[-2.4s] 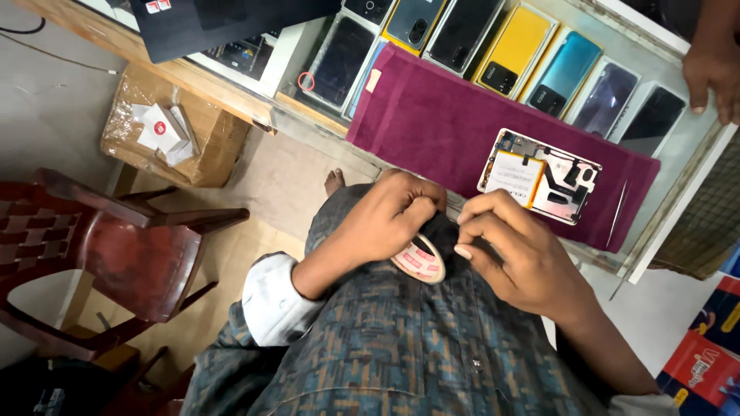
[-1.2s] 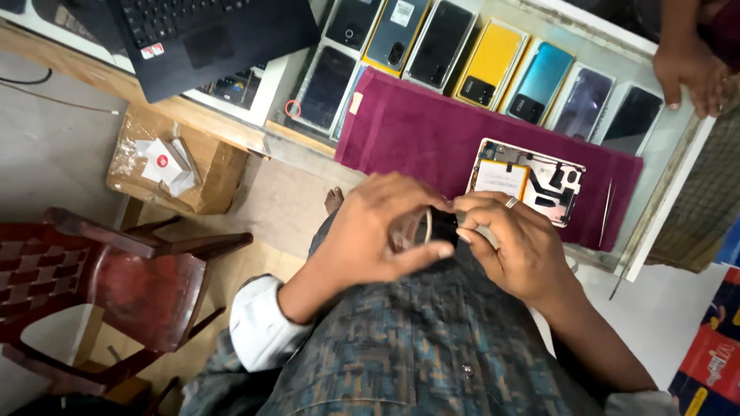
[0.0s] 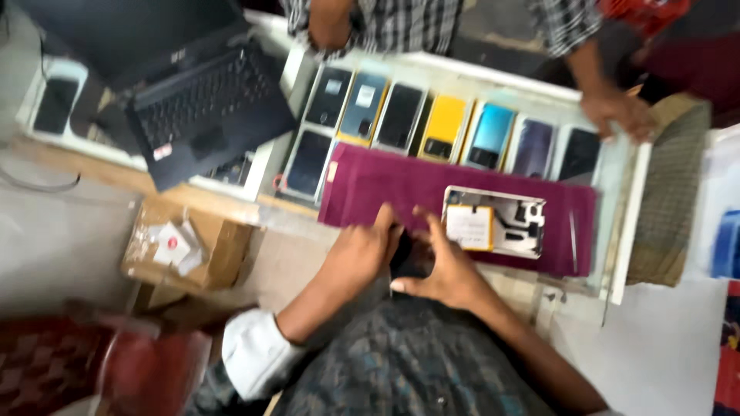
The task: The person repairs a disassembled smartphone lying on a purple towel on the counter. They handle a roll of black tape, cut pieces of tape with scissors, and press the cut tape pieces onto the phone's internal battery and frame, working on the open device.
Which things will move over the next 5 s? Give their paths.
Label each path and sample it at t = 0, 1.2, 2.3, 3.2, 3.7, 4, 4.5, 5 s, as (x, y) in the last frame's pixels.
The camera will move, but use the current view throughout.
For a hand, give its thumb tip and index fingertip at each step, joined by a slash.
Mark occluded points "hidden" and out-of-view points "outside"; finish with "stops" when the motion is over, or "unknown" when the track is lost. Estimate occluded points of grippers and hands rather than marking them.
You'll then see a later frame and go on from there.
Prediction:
roll of black tape: (407, 259) (422, 293) (420, 291) (420, 289) (420, 296) (418, 294) (423, 295) (426, 302)
thin metal tweezers: (573, 245) (573, 245) (457, 296) (455, 287) (421, 303) (423, 297) (429, 292) (438, 289)
left hand: (399, 229)/(388, 221) (414, 241)/(407, 237) (414, 241)/(404, 236) (419, 238)/(408, 233) (421, 239)/(411, 234) (411, 238)/(401, 233) (416, 242)/(407, 235) (426, 249)/(417, 242)
right hand: (396, 287)/(420, 207) (509, 245)/(512, 227) (429, 304)/(440, 278) (465, 303)/(463, 283) (447, 326)/(433, 296) (448, 323)/(432, 290) (452, 318)/(446, 292) (464, 332)/(449, 291)

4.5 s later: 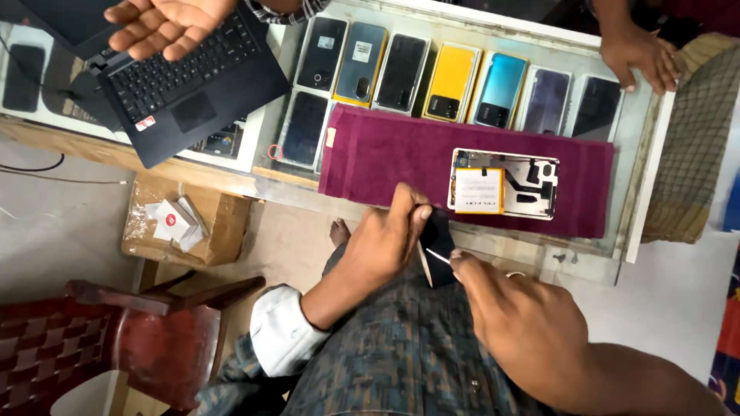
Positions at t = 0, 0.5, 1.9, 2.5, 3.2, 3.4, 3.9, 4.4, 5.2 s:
roll of black tape: (438, 262) (443, 270) (442, 271) (432, 263) (397, 169) stops
thin metal tweezers: (444, 259) (452, 257) (462, 229) (446, 211) (386, 221) (402, 216) (483, 185) (561, 207) hidden
small piece of black tape: hidden hidden hidden (412, 210) (348, 191) (366, 194) (436, 201) (504, 205) (551, 216)
left hand: (429, 207)/(419, 201) (440, 215)/(430, 208) (429, 212)/(421, 210) (394, 195)/(391, 199) (345, 189)/(339, 189) (363, 193)/(354, 188) (428, 209)/(426, 188) (474, 188)/(479, 152) (521, 195)/(530, 206)
right hand: (469, 285)/(463, 259) (483, 299)/(466, 257) (448, 258)/(446, 207) (435, 244)/(434, 198) (382, 194)/(380, 158) (401, 168)/(406, 155) (446, 192)/(449, 186) (519, 201)/(521, 192) (586, 216)/(583, 201)

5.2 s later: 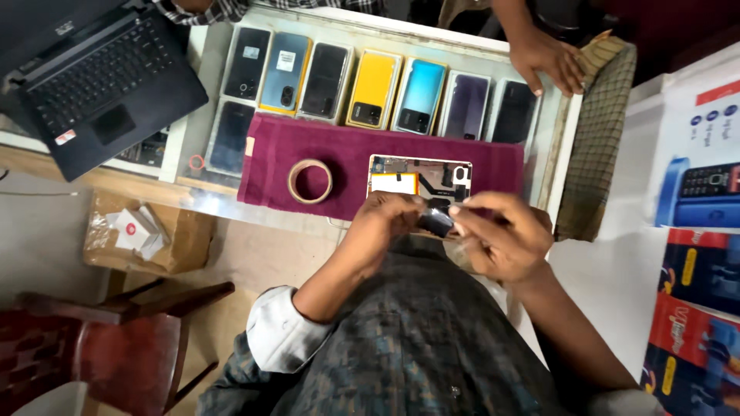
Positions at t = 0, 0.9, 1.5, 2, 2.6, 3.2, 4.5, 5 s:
thin metal tweezers: hidden (475, 209) (475, 207) (483, 214) (493, 208) (482, 235) hidden (472, 212)
left hand: (416, 200)/(427, 211) (422, 219)/(428, 221) (422, 221)/(431, 217) (430, 217)/(437, 213) (411, 217)/(425, 201) (417, 218)/(427, 221) stops
right hand: (463, 221)/(454, 207) (446, 221)/(443, 211) (446, 221)/(447, 211) (447, 214)/(454, 216) (455, 212)/(459, 216) (449, 221)/(458, 221) (454, 231)/(476, 200) (441, 212)/(438, 206)

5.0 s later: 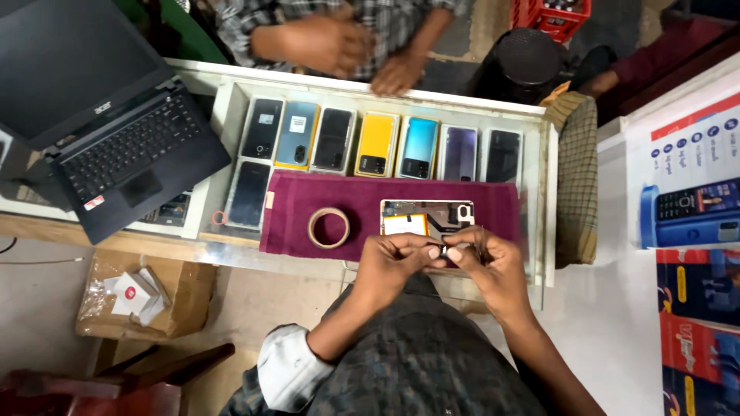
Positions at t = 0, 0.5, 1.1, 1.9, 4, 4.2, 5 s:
thin metal tweezers: (480, 247) (460, 256) (465, 258) (499, 231) (456, 192) (455, 193) (452, 205)
small piece of black tape: (444, 250) (426, 260) (426, 276) (470, 242) (440, 204) (439, 206) (432, 213)
left hand: (433, 250)/(440, 245) (415, 261)/(422, 253) (419, 280)/(417, 258) (436, 273)/(425, 251) unknown
right hand: (453, 249)/(449, 244) (435, 260)/(436, 256) (438, 274)/(438, 270) (480, 243)/(480, 239) (435, 196)/(436, 195) (437, 197)/(437, 195) (434, 208)/(437, 208)

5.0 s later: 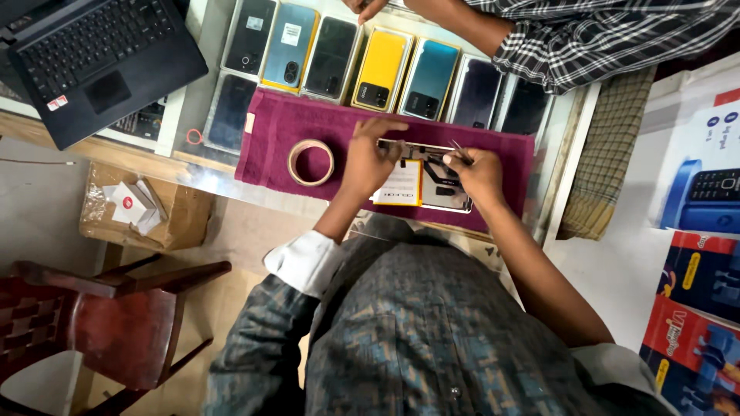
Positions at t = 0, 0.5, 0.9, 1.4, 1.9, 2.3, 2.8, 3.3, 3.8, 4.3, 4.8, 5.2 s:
thin metal tweezers: (461, 151) (458, 153) (457, 155) (459, 163) (458, 161) (458, 160) (462, 156) (480, 175) (466, 175) (460, 171) stops
left hand: (402, 143)/(403, 126) (426, 144)/(436, 126) (430, 149)/(440, 129) (433, 154)/(439, 131) (429, 150)/(438, 130) (429, 154)/(435, 130) (428, 151)/(435, 130) (434, 165)/(441, 143) (434, 171)/(441, 153) (435, 164)/(440, 152) stops
right hand: (440, 152)/(443, 152) (439, 152)/(442, 152) (439, 155)/(444, 155) (438, 157)/(445, 153) (440, 157)/(446, 155) (437, 154)/(446, 151) (436, 148)/(445, 146) (473, 172)/(473, 161) (465, 174)/(464, 168) (460, 171)/(460, 168) (460, 171)/(456, 167) (460, 170)/(455, 166)

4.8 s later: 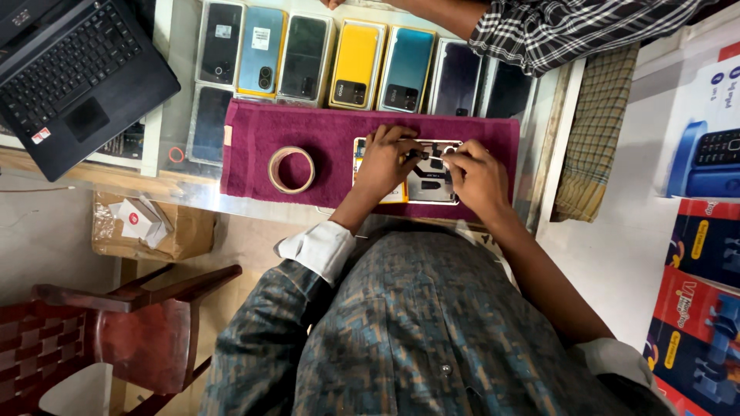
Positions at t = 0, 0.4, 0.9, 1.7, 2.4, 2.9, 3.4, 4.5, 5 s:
roll of black tape: (291, 170) (291, 170) (291, 170) (291, 170) (291, 170) (291, 170) (293, 165) (276, 181) (314, 181)
thin metal tweezers: (443, 159) (442, 159) (439, 158) (431, 156) (441, 158) (464, 164) (459, 171) (359, 194) (382, 193)
small piece of black tape: (420, 154) (419, 154) (420, 155) (413, 152) (404, 149) (404, 149) (404, 149) hidden hidden
left hand: (420, 157)/(425, 146) (421, 158)/(424, 145) (409, 152)/(422, 131) (405, 146)/(419, 127) (406, 145)/(416, 126) (350, 173)/(353, 158) (304, 195)/(297, 173) (289, 218)/(283, 197) (327, 224)/(310, 211)
right hand: (446, 160)/(443, 157) (446, 160)/(441, 155) (441, 158)/(438, 154) (436, 158)/(432, 154) (445, 160)/(441, 156) (465, 166)/(465, 162) (459, 179)/(458, 162) (343, 196)/(338, 186) (354, 201)/(356, 182)

